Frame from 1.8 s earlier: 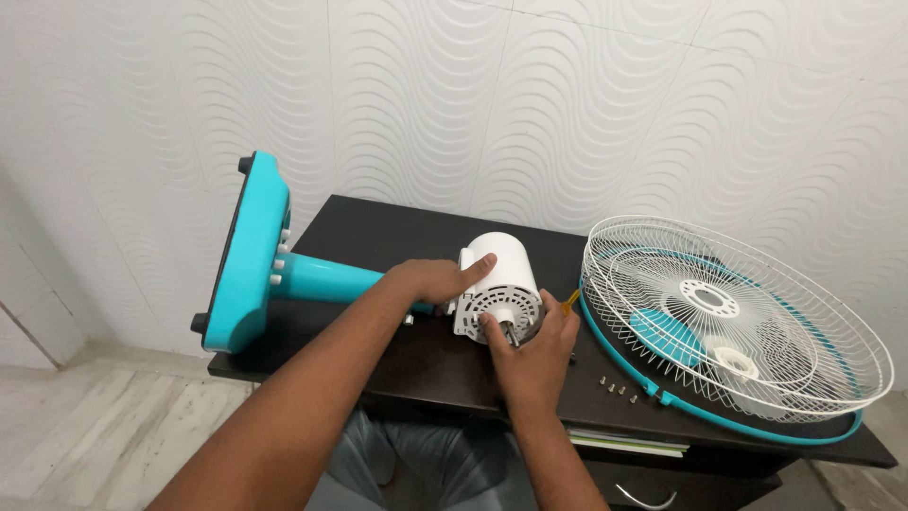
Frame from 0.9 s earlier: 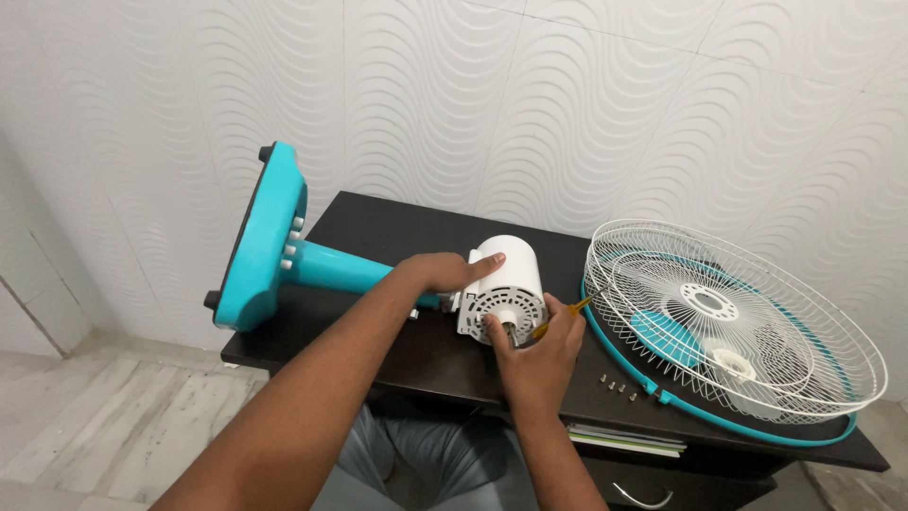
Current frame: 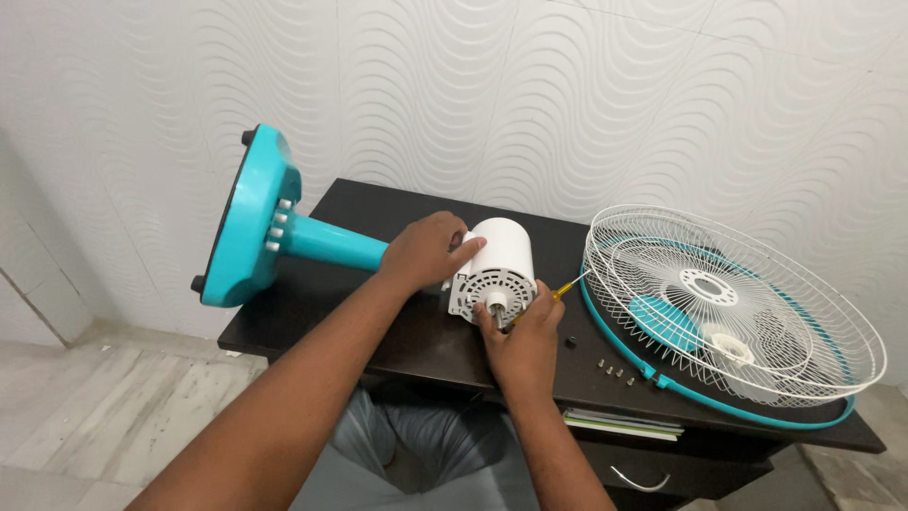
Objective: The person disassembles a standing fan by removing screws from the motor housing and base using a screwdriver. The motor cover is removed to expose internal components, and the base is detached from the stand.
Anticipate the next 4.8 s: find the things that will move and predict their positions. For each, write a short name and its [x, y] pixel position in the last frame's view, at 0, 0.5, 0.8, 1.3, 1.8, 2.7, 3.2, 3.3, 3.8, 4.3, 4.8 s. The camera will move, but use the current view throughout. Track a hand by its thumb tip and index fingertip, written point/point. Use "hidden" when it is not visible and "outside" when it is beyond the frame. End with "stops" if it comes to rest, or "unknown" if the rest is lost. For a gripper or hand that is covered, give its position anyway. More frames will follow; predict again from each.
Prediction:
teal fan body with white motor: [348, 248] [352, 248] [358, 252] [370, 234] [364, 226] stops
yellow screwdriver: [558, 294] [559, 294] [562, 298] [551, 303] [547, 308] [541, 312] [540, 305] [541, 304] [535, 305] [545, 304] [545, 305]
left hand: [480, 243]/[459, 240] [471, 271]/[461, 258] [465, 275]/[449, 266] [464, 286]/[462, 254] [472, 281]/[453, 251] [438, 288]/[447, 263] [437, 290]/[453, 265] [444, 288]/[457, 265] [466, 283]/[461, 271] [457, 293]/[456, 288] [444, 288]/[459, 276]
right hand: [476, 304]/[540, 282] [476, 305]/[540, 287] [478, 303]/[541, 292] [483, 316]/[540, 293] [502, 312]/[533, 296] [501, 302]/[529, 306] [501, 295]/[528, 301] [503, 298]/[529, 303] [493, 304]/[529, 302] [503, 302]/[534, 303] [504, 306]/[529, 307]

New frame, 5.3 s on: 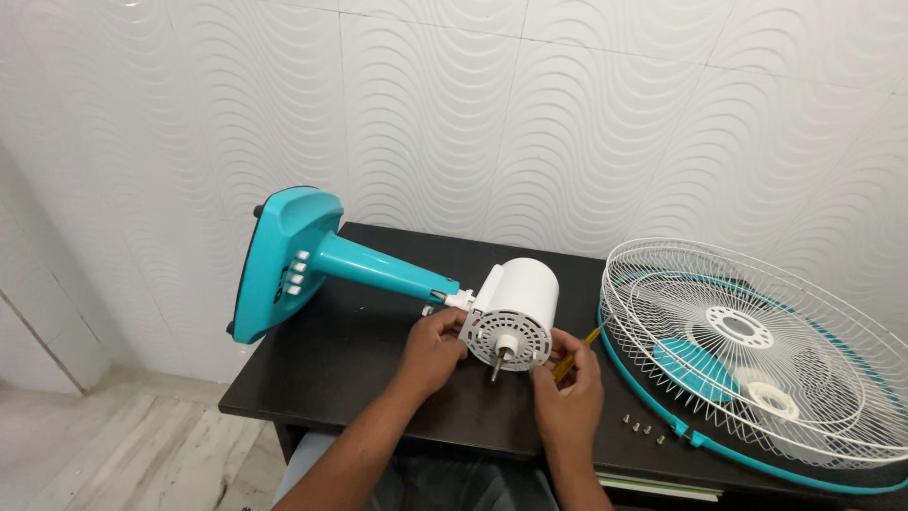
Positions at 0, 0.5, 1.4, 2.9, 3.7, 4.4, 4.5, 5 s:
yellow screwdriver: [573, 356] [579, 347] [581, 343] [589, 347] [589, 339] stops
left hand: [465, 345]/[480, 327] [482, 359]/[483, 321] [483, 360]/[489, 318] [485, 363]/[486, 308] stops
right hand: [535, 364]/[552, 335] [519, 339]/[554, 342] [525, 332]/[558, 336] [549, 342]/[558, 341] [546, 337]/[562, 342] stops

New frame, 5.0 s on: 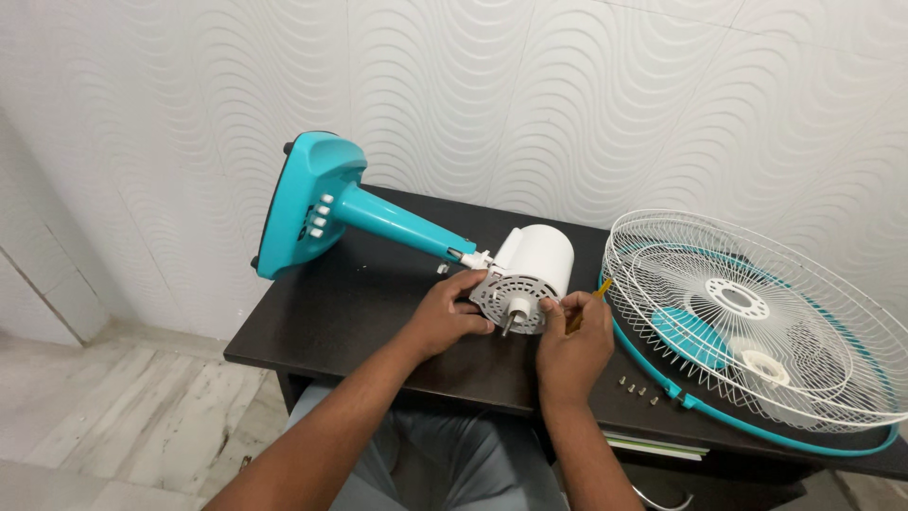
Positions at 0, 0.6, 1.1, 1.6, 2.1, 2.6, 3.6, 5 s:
teal fan body with white motor: [400, 226] [403, 224] [410, 220] [399, 227] [398, 226] [385, 244] [386, 233] [383, 232]
yellow screwdriver: [593, 301] [590, 304] [583, 302] [584, 314] [582, 316] [579, 315] [584, 302] [554, 241]
left hand: [488, 327]/[489, 275] [511, 337]/[486, 264] [510, 333]/[491, 261] [507, 339]/[490, 269] [509, 336]/[480, 283] [521, 342]/[475, 302] [521, 331]/[480, 266] [488, 240]/[455, 258]
right hand: [545, 299]/[566, 306] [536, 297]/[566, 299] [532, 297]/[560, 297] [550, 308]/[562, 302] [544, 306]/[562, 311] [529, 316]/[558, 311] [548, 307]/[564, 287] [537, 304]/[539, 269]

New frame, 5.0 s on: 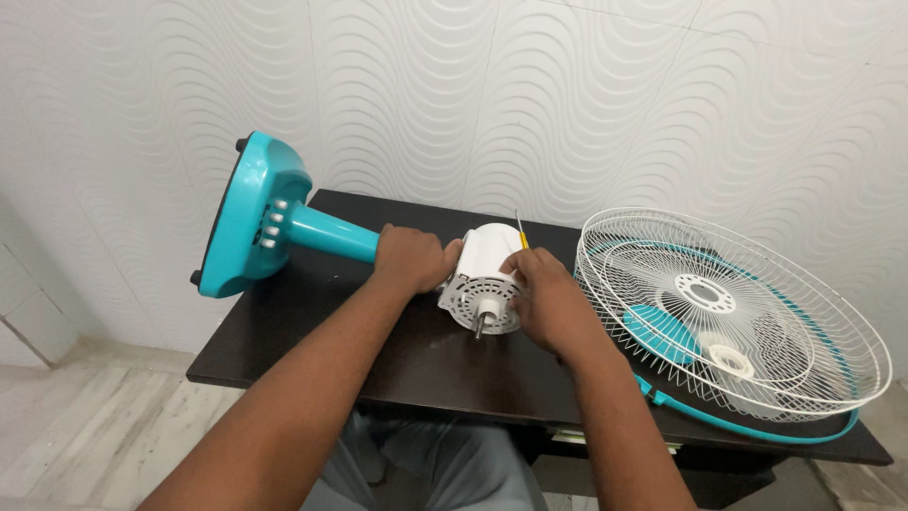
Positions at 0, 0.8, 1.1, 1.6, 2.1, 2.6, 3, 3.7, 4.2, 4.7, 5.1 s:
teal fan body with white motor: [352, 237] [353, 240] [351, 241] [351, 240] [350, 242] [352, 243] [349, 256] stops
yellow screwdriver: [524, 241] [534, 272] [533, 274] [553, 306] [548, 313] [554, 311] [555, 313] [551, 310] [547, 304] [538, 248] [514, 256]
white perforated motor cover: [484, 302] [482, 303] [481, 304] [484, 301] [485, 302] [492, 296] [500, 284] [496, 281] [495, 284] [489, 284] [485, 287]
left hand: [459, 242]/[428, 261] [457, 240]/[427, 261] [457, 240]/[427, 261] [456, 240]/[426, 258] [441, 279]/[450, 254] [446, 286]/[451, 248] [454, 286]/[451, 258] [454, 279]/[449, 261] stops
right hand: [509, 306]/[510, 270] [499, 316]/[519, 298] [500, 317]/[519, 299] [510, 321]/[532, 290] [504, 318]/[528, 312] [513, 313]/[533, 311] [508, 303]/[538, 296] [494, 295]/[533, 299] [491, 301]/[521, 311] [461, 323]/[528, 246] [467, 328]/[505, 240]

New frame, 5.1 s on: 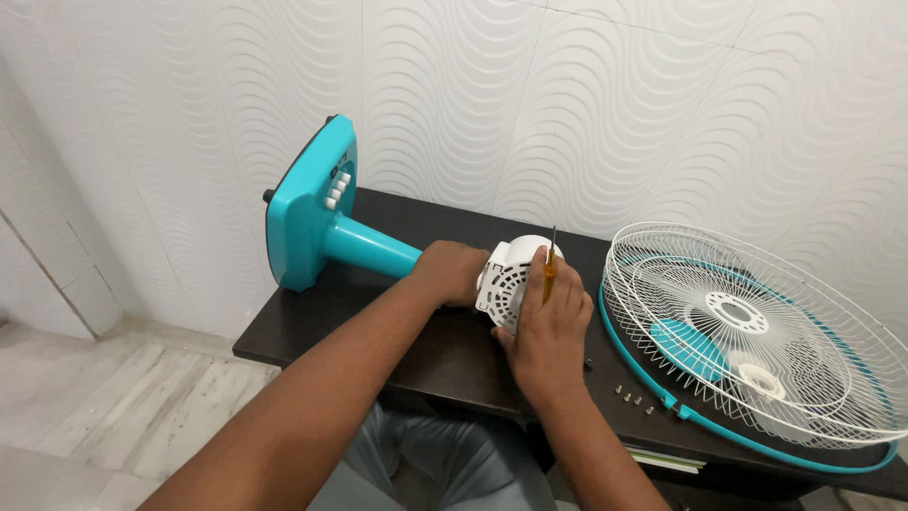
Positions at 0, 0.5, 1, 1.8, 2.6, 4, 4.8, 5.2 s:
yellow screwdriver: [549, 267] [550, 269] [553, 276] [584, 332] [576, 330] hidden [585, 277] [589, 277]
white perforated motor cover: [518, 295] [517, 298] [519, 299] [532, 294] [531, 293] [544, 281] [538, 298] [539, 300]
right hand: [497, 335]/[542, 251] [500, 329]/[536, 256] [504, 335]/[541, 259] [531, 313]/[562, 316] [531, 315]/[554, 320] [542, 301]/[555, 309] [511, 341]/[578, 263] [518, 336]/[579, 263]

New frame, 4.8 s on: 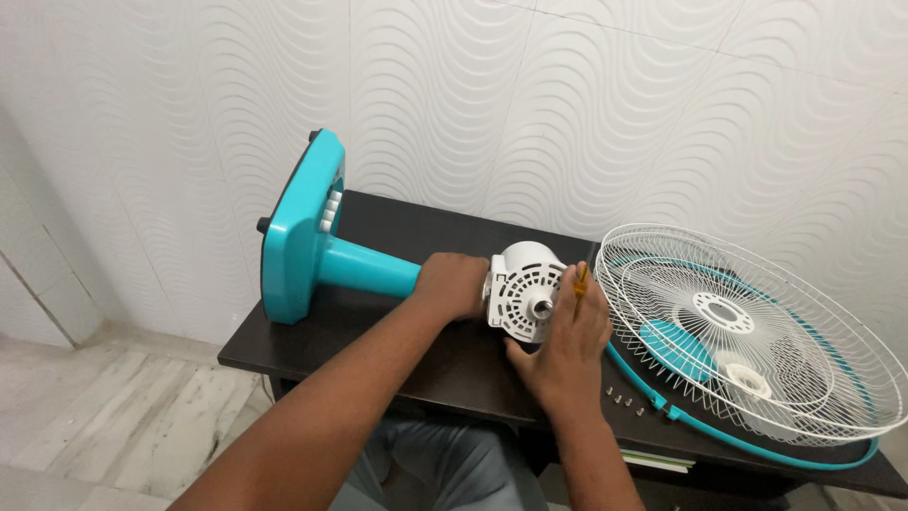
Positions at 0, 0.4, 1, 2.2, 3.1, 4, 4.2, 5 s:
yellow screwdriver: [582, 281] [585, 280] [594, 274] [601, 357] [621, 357] [621, 331] stops
white perforated motor cover: [535, 302] [536, 305] [538, 302] [535, 291] [534, 297] [534, 309] [532, 312] [537, 323]
left hand: [486, 301]/[478, 283] [484, 296]/[478, 284] [486, 298]/[483, 281] [481, 314]/[477, 290] [483, 314]/[477, 288] [480, 307]/[479, 290] [479, 309]/[479, 291] [480, 320]/[483, 290]
right hand: [508, 345]/[575, 267] [515, 340]/[576, 267] [516, 335]/[581, 264] [588, 364]/[606, 358] [611, 349]/[617, 349] [617, 326]/[618, 337] [625, 321]/[618, 334] [624, 319]/[637, 337]

